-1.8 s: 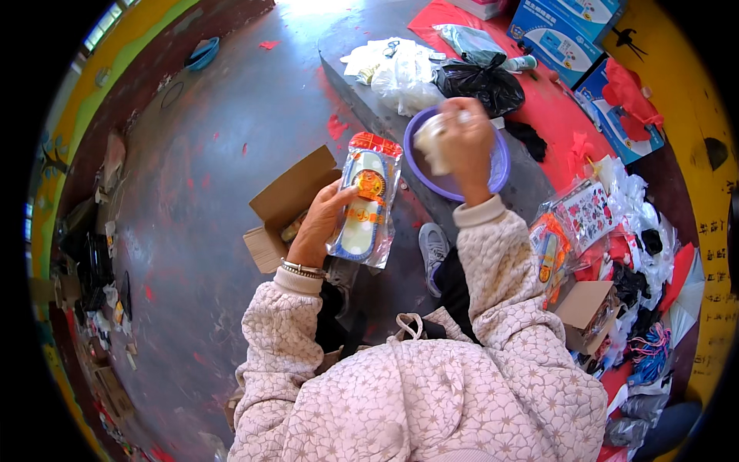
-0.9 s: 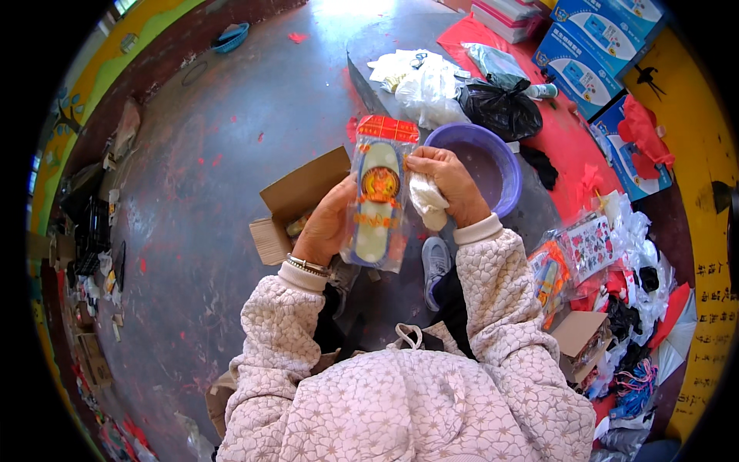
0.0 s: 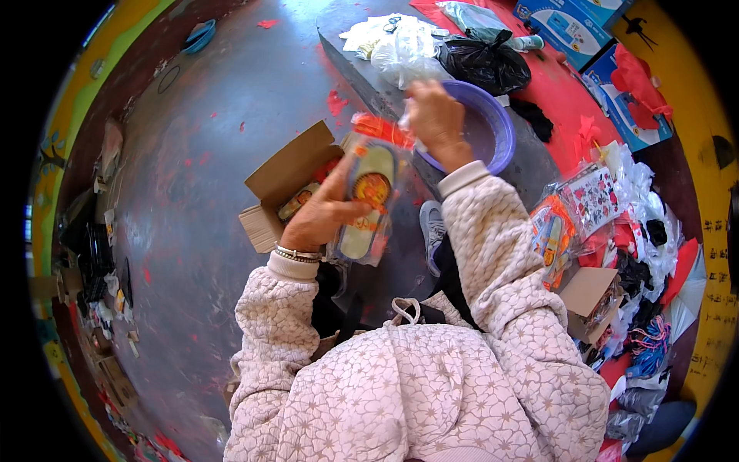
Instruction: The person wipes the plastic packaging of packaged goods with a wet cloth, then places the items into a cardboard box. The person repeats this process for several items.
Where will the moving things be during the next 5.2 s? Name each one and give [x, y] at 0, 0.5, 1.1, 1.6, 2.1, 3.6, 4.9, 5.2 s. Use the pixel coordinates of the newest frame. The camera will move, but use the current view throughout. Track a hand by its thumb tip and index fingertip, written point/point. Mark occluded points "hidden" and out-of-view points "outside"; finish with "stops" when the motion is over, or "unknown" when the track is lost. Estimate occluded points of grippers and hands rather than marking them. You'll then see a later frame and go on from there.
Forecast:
white cloth: [410, 125] [390, 121] [425, 154] [446, 125] [459, 126] [358, 202] [441, 124] [355, 189]
packaged green insoles with red band: [369, 192] [358, 183] [369, 174] [370, 181] [359, 182] [383, 148] [358, 174] [341, 142]
left hand: [371, 205]/[375, 152] [358, 185]/[362, 146] [356, 174]/[369, 142] [365, 195]/[366, 133] [348, 198]/[353, 131] [361, 181]/[372, 161] [355, 169]/[378, 152] [328, 144]/[356, 139]
right hand: [404, 98]/[409, 98] [393, 109]/[395, 100] [397, 112]/[391, 118] [438, 92]/[433, 92] [449, 94]/[445, 89] [347, 164]/[350, 160] [437, 91]/[430, 95] [345, 160]/[351, 149]

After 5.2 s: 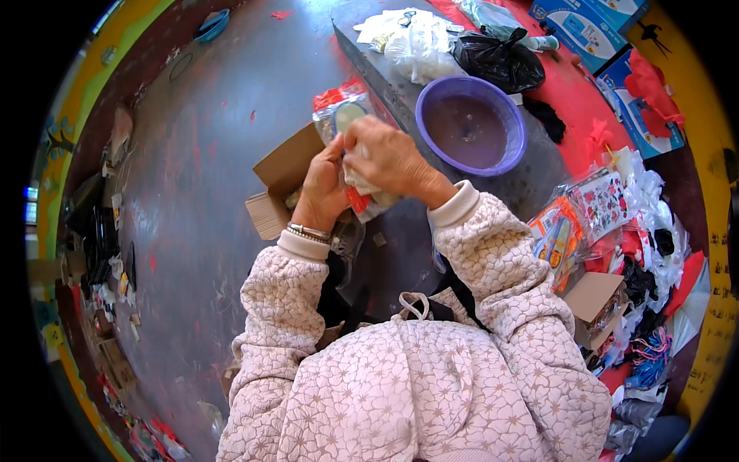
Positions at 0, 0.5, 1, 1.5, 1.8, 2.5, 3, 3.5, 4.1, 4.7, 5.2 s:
white cloth: [363, 180] [374, 172] [417, 169] [418, 180] [417, 150] [428, 154] [428, 160] [430, 130] [354, 165] [389, 194] [401, 181]
packaged green insoles with red band: [350, 133] [339, 139] [355, 151] [359, 160] [363, 164] [369, 177] [375, 176] [379, 193] [368, 179] [330, 131] [326, 120]
left hand: [337, 135]/[365, 130] [319, 131]/[348, 120] [338, 140]/[364, 134] [347, 149]/[361, 130] [361, 155]/[367, 133] [375, 176]/[378, 141] [372, 173]/[375, 132] [377, 195]/[375, 127] [340, 140]/[353, 127] [294, 121]/[312, 107] [351, 140]/[356, 120]
right hand: [354, 151]/[360, 140] [383, 134]/[383, 129] [390, 126]/[395, 139] [390, 148]/[389, 154] [415, 108]/[412, 107] [407, 102]/[402, 126] [410, 107]/[407, 116] [426, 93]/[432, 94] [356, 131]/[364, 124] [367, 145]/[356, 157] [386, 132]/[377, 146]

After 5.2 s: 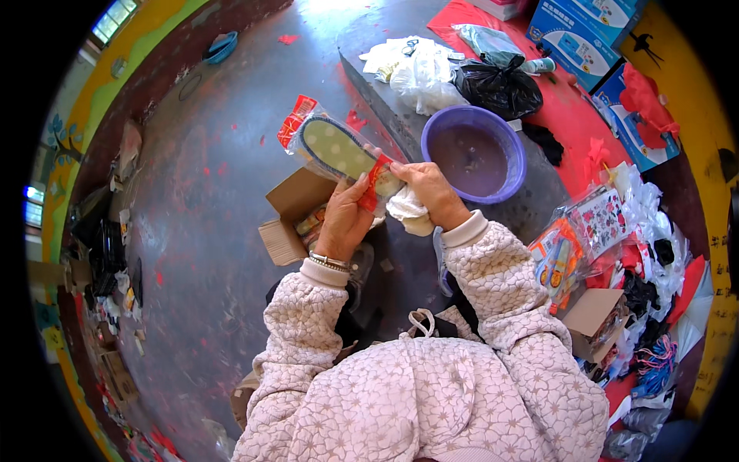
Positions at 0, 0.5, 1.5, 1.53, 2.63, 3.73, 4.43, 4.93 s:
white cloth: [410, 210] [399, 175] [449, 171] [450, 167] [474, 161] [419, 202] [426, 203] [436, 174]
packaged green insoles with red band: [341, 152] [355, 166] [403, 152] [402, 142] [393, 192] [376, 193] [382, 200] [382, 205]
left hand: [364, 172]/[368, 152] [365, 178]/[374, 166] [358, 183]/[379, 170] [344, 172]/[369, 162] [358, 193]/[364, 174] [371, 178]/[381, 161] [379, 185]/[391, 173] [380, 185]/[390, 178]
right hand: [396, 165]/[388, 177] [404, 147]/[408, 140] [434, 126]/[432, 137] [439, 123]/[436, 134] [462, 127]/[457, 136] [400, 175]/[398, 177] [403, 176]/[403, 177] [427, 145]/[426, 144]

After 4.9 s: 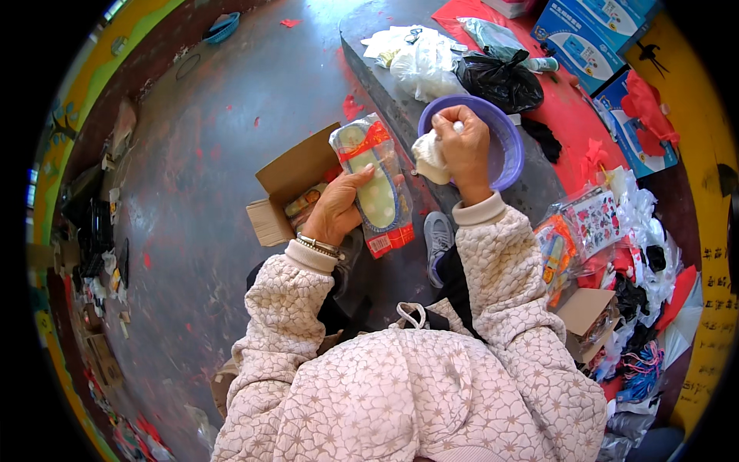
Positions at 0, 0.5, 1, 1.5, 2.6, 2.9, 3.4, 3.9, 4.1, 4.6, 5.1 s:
white cloth: [431, 156] [439, 138] [452, 137] [424, 148] [463, 162] [443, 171] [399, 199] [458, 156] [447, 179] [419, 184] [382, 190]
packaged green insoles with red band: [373, 185] [374, 188] [379, 197] [389, 215] [400, 174] [384, 178] [367, 214] [373, 193] [372, 192] [339, 148] [362, 160]
left hand: [373, 164]/[383, 159] [376, 170]/[389, 159] [389, 187]/[399, 172] [400, 211]/[411, 182] [364, 160]/[388, 162] [372, 160]/[386, 159] [378, 179]/[386, 177] [365, 167]/[373, 171] [370, 171]/[376, 167] [311, 134]/[347, 127] [357, 168]/[377, 151]
right hand: [423, 125]/[422, 124] [445, 106]/[448, 95] [456, 102]/[456, 104] [424, 111]/[425, 107] [435, 123]/[433, 128] [414, 136]/[409, 136] [380, 156]/[382, 146] [444, 112]/[433, 125] [417, 146]/[410, 148] [371, 183]/[360, 171] [376, 156]/[378, 152]

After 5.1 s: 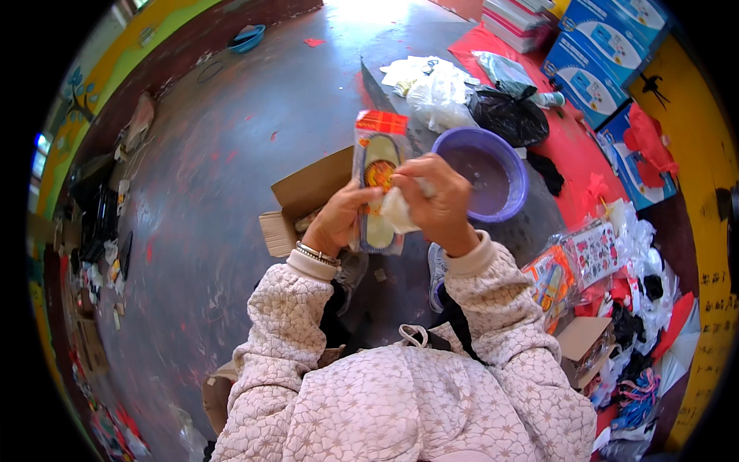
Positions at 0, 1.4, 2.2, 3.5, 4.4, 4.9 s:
white cloth: [398, 209] [454, 219] [451, 220] [478, 198] [533, 334] [563, 305]
packaged green insoles with red band: [380, 181] [337, 239] [335, 242] hidden hidden hidden
packaged green dotted insoles: [552, 284] [552, 284] [552, 284] [552, 284] [547, 306] [549, 227]
left hand: [376, 188]/[394, 175] [324, 245]/[326, 237] [326, 235]/[324, 231] [383, 190]/[387, 179] [415, 208]/[417, 197] [444, 205]/[448, 187]
right hand: [395, 177]/[398, 174] [457, 190]/[456, 195] [454, 192]/[455, 198] [505, 168]/[499, 174] [541, 319]/[547, 326] [556, 269]/[554, 259]

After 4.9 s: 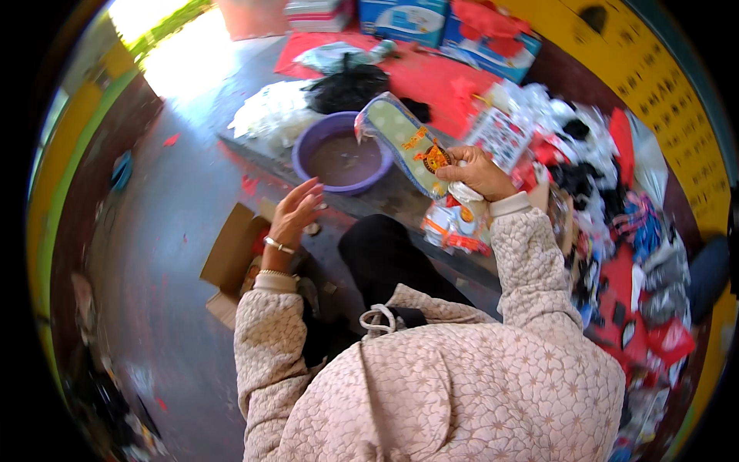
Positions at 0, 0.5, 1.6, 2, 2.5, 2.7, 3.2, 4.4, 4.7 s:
white cloth: [469, 198] [325, 210] [294, 232] [301, 227] [309, 223] [308, 226] [313, 206] [265, 220] [313, 140]
packaged green dotted insoles: [410, 148] [246, 202] [200, 223] [215, 226] [230, 227] [231, 229] [243, 244] [277, 265] [271, 253]
left hand: [308, 196]/[310, 180] [198, 206]/[203, 189] [195, 223]/[195, 204] [206, 221]/[205, 188] [201, 216]/[199, 200] [195, 220]/[197, 205] [216, 207]/[222, 200] [278, 227]/[276, 205] [268, 218]/[264, 191]
right hand: [436, 174]/[431, 169] [289, 203]/[289, 200] [266, 221]/[258, 205] [264, 220]/[265, 220] [278, 219]/[277, 221] [276, 219]/[276, 221] [275, 205]/[269, 183] [237, 203]/[240, 199] [303, 114]/[296, 110]

